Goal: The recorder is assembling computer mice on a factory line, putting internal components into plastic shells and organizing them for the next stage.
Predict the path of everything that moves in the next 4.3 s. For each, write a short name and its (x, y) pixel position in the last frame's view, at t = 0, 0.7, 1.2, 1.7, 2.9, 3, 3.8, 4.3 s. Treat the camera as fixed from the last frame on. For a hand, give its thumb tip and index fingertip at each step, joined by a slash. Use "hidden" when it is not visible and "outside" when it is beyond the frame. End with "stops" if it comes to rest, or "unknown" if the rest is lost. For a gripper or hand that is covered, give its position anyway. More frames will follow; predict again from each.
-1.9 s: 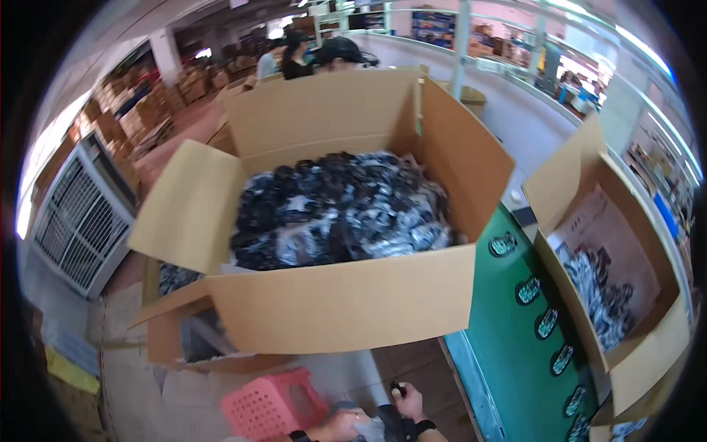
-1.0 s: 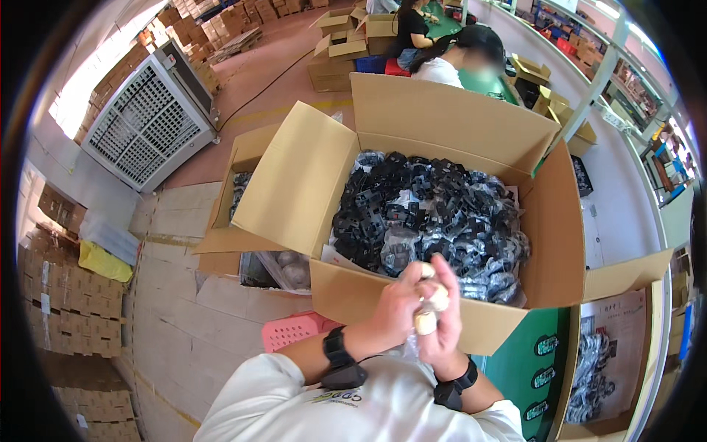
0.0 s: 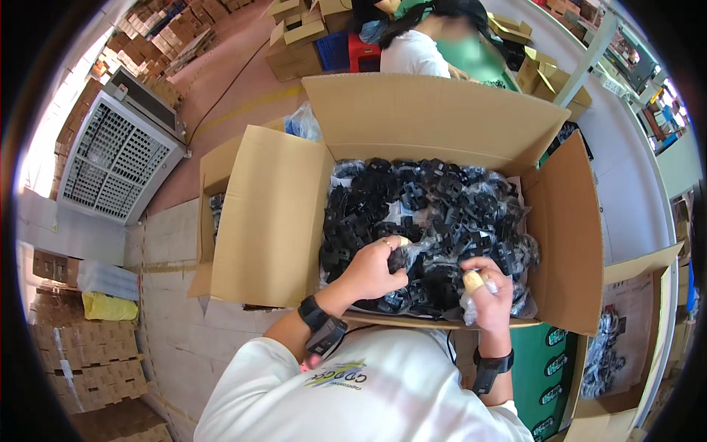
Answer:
crumpled wad of clear plastic bags: (475, 301) (465, 262) (457, 261) (491, 264) (479, 268) (477, 268) (474, 272) (484, 265)
small clear bag of black parts: (407, 256) (426, 256) (425, 251) (460, 256) (449, 256) (447, 257) (435, 246) (377, 162)
left hand: (403, 269)/(409, 242) (413, 255)/(417, 249) (412, 240)/(408, 236) (452, 248)/(451, 248) (429, 220)/(433, 222) (432, 224)/(436, 226) (426, 236)/(428, 234) (373, 141)/(369, 138)
right hand: (468, 279)/(471, 288) (456, 254)/(453, 246) (463, 254)/(454, 246) (461, 268)/(471, 225) (458, 258)/(468, 227) (456, 256)/(462, 231) (474, 242)/(479, 228) (484, 245)/(485, 245)

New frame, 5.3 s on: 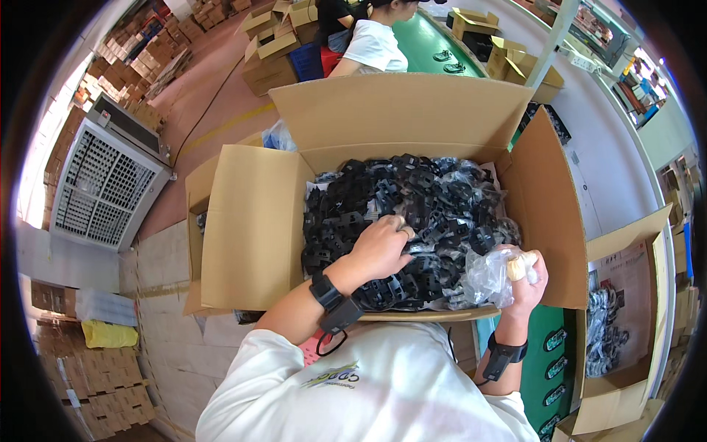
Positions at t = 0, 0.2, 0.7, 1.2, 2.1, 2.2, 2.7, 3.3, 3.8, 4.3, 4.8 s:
crumpled wad of clear plastic bags: (489, 277) (488, 279) (484, 285) (481, 274) (445, 280) (443, 277) (441, 264) (409, 243) (417, 226) (444, 226) (434, 245)
bunch of bagged black mouse parts: hidden hidden hidden (418, 236) (394, 222) (395, 223) (390, 219) (379, 214) (352, 194) (359, 205) (366, 211)
left hand: (408, 259)/(411, 236) (420, 261)/(430, 209) (416, 263)/(419, 228) (410, 264)/(428, 237) (388, 230)/(376, 203) (394, 230)/(375, 202) (394, 224)/(371, 200) (393, 226)/(370, 202) (361, 197)/(333, 185) (368, 214)/(335, 192) (375, 222)/(342, 202)
right hand: (512, 260)/(513, 261) (509, 260)/(511, 263) (502, 269)/(503, 265) (501, 253)/(504, 240) (446, 260)/(444, 246) (443, 255)/(442, 240) (439, 238)/(440, 225) (421, 234)/(423, 233) (438, 216)/(439, 211) (456, 212)/(461, 207) (430, 233)/(430, 222)

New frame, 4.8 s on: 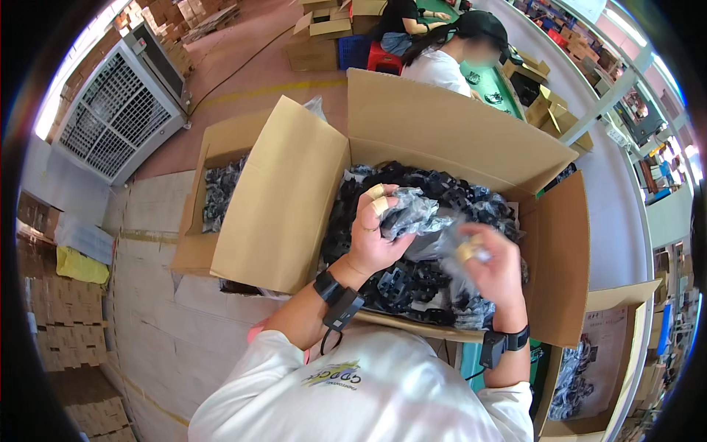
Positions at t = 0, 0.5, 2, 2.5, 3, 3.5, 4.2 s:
crumpled wad of clear plastic bags: (464, 263) (454, 248) (467, 249) (471, 238) (442, 242) (426, 260) (444, 278)
bunch of bagged black mouse parts: (411, 215) (417, 218) (397, 201) (398, 203) (411, 214) (400, 210) (396, 210)
left hand: (412, 227)/(395, 201) (419, 232)/(405, 202) (403, 202)/(381, 187) (399, 201)/(385, 186) (413, 220)/(406, 197) (401, 206)/(388, 188) (403, 214)/(404, 189)
right hand: (463, 251)/(466, 242) (458, 235)/(459, 226) (490, 241)/(490, 236) (493, 239)/(498, 241) (434, 234)/(443, 220) (437, 252)/(439, 250) (466, 265)/(471, 266)

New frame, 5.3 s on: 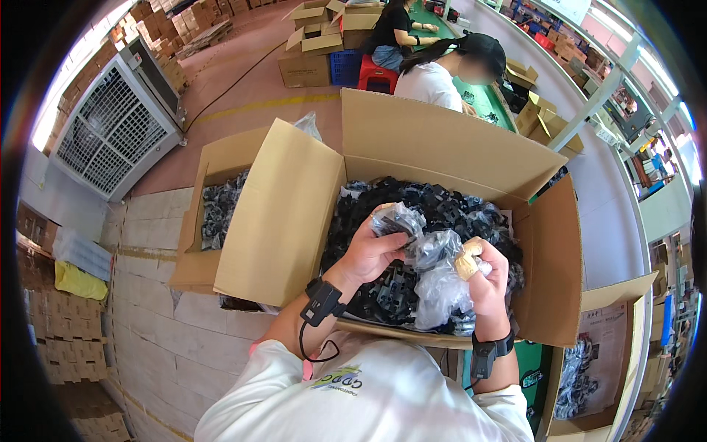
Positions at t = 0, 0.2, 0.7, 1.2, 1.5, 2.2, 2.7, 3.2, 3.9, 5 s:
crumpled wad of clear plastic bags: (444, 292) (483, 258) (451, 268) (464, 258) (470, 264) (470, 256) (434, 276) (435, 276) (466, 257) (483, 244)
bunch of bagged black mouse parts: (400, 224) (389, 214) (387, 215) (386, 217) (391, 218) (397, 224) (404, 233) (415, 243) (413, 234) (407, 230)
left hand: (404, 238)/(403, 209) (392, 217)/(387, 201) (386, 212)/(385, 201) (386, 213)/(387, 200) (384, 211)/(390, 202) (392, 215)/(398, 208) (403, 231)/(409, 218) (414, 246)/(415, 228) (419, 243)/(412, 221) (408, 229)/(405, 217)
right hand: (461, 264)/(461, 263) (515, 244)/(512, 242) (466, 255)/(470, 258) (493, 249)/(494, 250) (500, 259)/(497, 252) (496, 256)/(499, 253) (446, 263)/(450, 253) (431, 254)/(438, 238) (485, 251)/(484, 245) (511, 253)/(511, 250)

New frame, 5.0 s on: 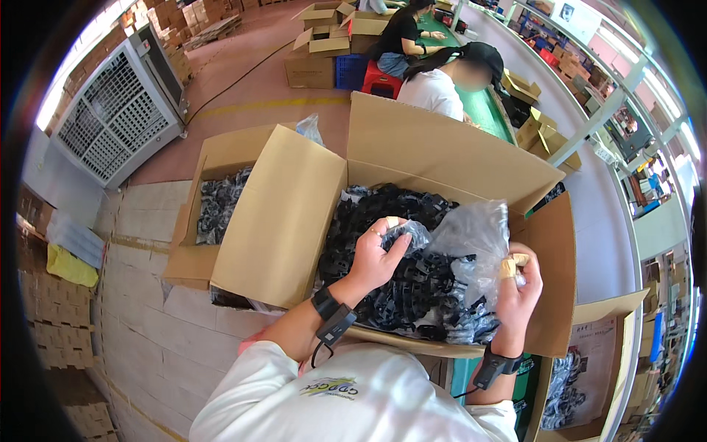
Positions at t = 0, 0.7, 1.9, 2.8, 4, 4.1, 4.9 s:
crumpled wad of clear plastic bags: (481, 252) (426, 297) (435, 280) (428, 301) (464, 282) (464, 283) (459, 277)
bunch of bagged black mouse parts: (407, 235) (415, 250) (402, 235) (408, 218) (410, 209) (415, 211) hidden
left hand: (408, 235)/(405, 223) (415, 249)/(422, 250) (397, 225)/(399, 225) (410, 226)/(408, 213) (409, 197)/(419, 192) (406, 194)/(416, 189) (456, 306)/(468, 267)
right hand: (508, 262)/(507, 259) (440, 268)/(444, 276) (468, 276)/(466, 274) (463, 285)/(462, 286) (499, 286)/(499, 285) (496, 290)/(497, 289) (477, 283)/(477, 257)

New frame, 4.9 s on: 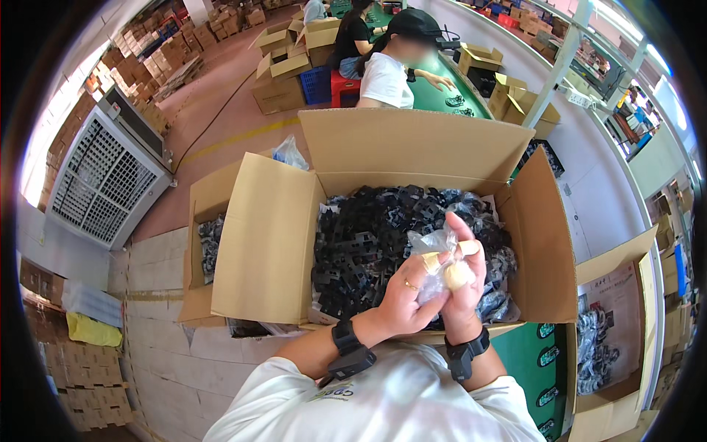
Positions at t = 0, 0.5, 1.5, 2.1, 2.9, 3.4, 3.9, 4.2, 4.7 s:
crumpled wad of clear plastic bags: (437, 263) (459, 291) (501, 325) (498, 330) (486, 327) (447, 293) (493, 266) (487, 264) (482, 273)
handful of bagged black mouse parts: hidden hidden hidden (454, 290) (450, 285) (437, 282) (420, 271) (414, 260) (425, 262)
left hand: (444, 292)/(445, 252) (455, 302)/(462, 272) (463, 333)/(472, 317) (454, 323)/(459, 280) (440, 301)/(456, 264) (437, 296)/(455, 252) (420, 273)/(428, 234) (414, 257)/(413, 225) (420, 261)/(418, 228)
right hand: (456, 266)/(452, 239) (492, 262)/(489, 250) (520, 312)/(518, 296) (509, 318)/(503, 302) (483, 307)/(483, 311) (448, 297)/(452, 287) (497, 261)/(498, 250) (502, 254)/(500, 241) (495, 267)/(495, 258)

